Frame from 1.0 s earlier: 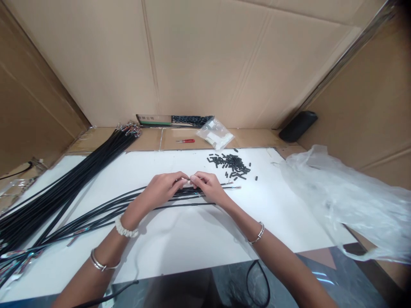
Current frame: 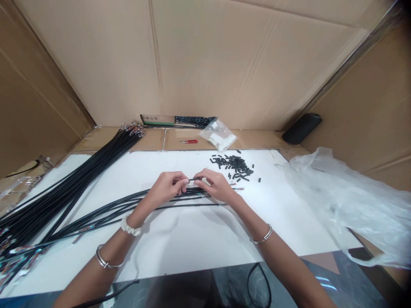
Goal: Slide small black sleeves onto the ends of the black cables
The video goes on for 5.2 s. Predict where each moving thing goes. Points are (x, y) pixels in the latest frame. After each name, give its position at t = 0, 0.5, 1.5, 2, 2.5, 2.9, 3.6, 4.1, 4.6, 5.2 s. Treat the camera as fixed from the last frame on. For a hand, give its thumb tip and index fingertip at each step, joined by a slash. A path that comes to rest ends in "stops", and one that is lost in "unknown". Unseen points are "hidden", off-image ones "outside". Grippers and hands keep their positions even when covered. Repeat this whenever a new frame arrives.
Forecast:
left hand: (189, 181)/(189, 187) (188, 181)/(189, 188) (183, 184)/(188, 188) (182, 186)/(188, 191) (187, 181)/(188, 184) (188, 184)/(189, 186) (186, 182)/(188, 182) (193, 184)/(193, 185) stops
right hand: (197, 181)/(194, 182) (198, 181)/(194, 185) (197, 181)/(196, 190) (196, 181)/(197, 191) (197, 181)/(193, 182) (196, 183)/(194, 186) (200, 176)/(199, 187) (198, 179)/(203, 189) (198, 180)/(204, 190) (196, 180)/(200, 191)

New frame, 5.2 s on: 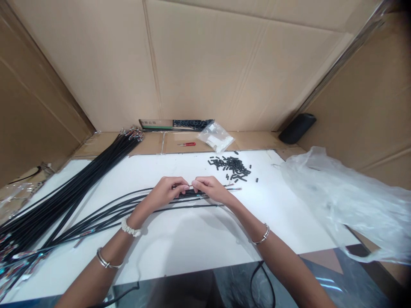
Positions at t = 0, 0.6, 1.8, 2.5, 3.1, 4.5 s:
left hand: (188, 186)/(189, 191) (189, 185)/(196, 184) (189, 180)/(191, 183) (188, 178)/(189, 181) (188, 180)/(189, 183) (188, 183)/(190, 185)
right hand: (194, 182)/(198, 193) (195, 179)/(197, 190) (198, 178)/(197, 175) (194, 181)/(194, 182) stops

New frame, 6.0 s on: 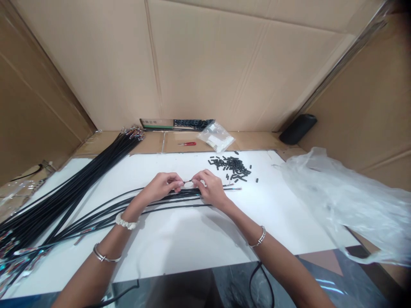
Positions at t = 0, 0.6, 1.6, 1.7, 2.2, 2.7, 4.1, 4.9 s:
small black sleeve: (189, 181) (188, 181) (183, 182) (183, 182) (185, 185) (186, 187) (187, 189) (187, 183)
left hand: (183, 182)/(182, 188) (184, 184)/(185, 187) (172, 183)/(172, 188) (176, 185)/(176, 189) (182, 186)/(183, 190) (183, 187)/(184, 190) (184, 189)/(186, 192) (181, 187)/(184, 188)
right hand: (195, 181)/(194, 185) (193, 182)/(191, 183) (197, 181)/(199, 190) (195, 183)/(196, 192) (191, 185)/(191, 188) (190, 185)/(192, 193) (190, 188)/(191, 191) (192, 183)/(194, 189)

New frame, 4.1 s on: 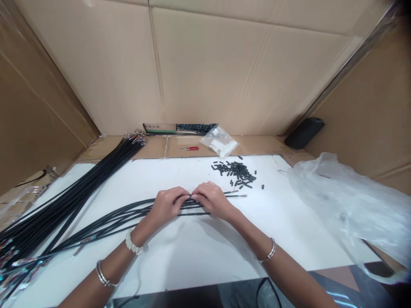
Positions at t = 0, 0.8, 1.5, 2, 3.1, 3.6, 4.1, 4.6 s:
left hand: (187, 196)/(189, 199) (184, 194)/(187, 195) (188, 196)/(190, 200) (186, 199)/(188, 206) (187, 198)/(188, 206) (184, 203)/(182, 216) (189, 200)/(188, 204) (185, 205)/(182, 213)
right hand: (194, 195)/(194, 199) (195, 190)/(198, 196) (194, 197)/(197, 205) (193, 201)/(196, 209) (192, 199)/(195, 210) (190, 204)/(193, 214) (193, 199)/(196, 211) (189, 206)/(193, 215)

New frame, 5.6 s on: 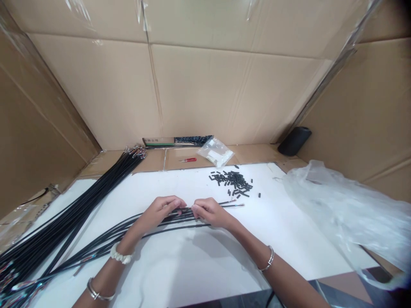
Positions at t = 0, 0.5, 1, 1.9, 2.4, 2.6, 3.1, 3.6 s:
left hand: (182, 204)/(185, 211) (186, 211)/(186, 212) (185, 212)/(183, 221) (186, 212)/(189, 212) (186, 213)/(188, 215) (185, 213)/(189, 215) (185, 212)/(188, 217) (179, 207)/(179, 217)

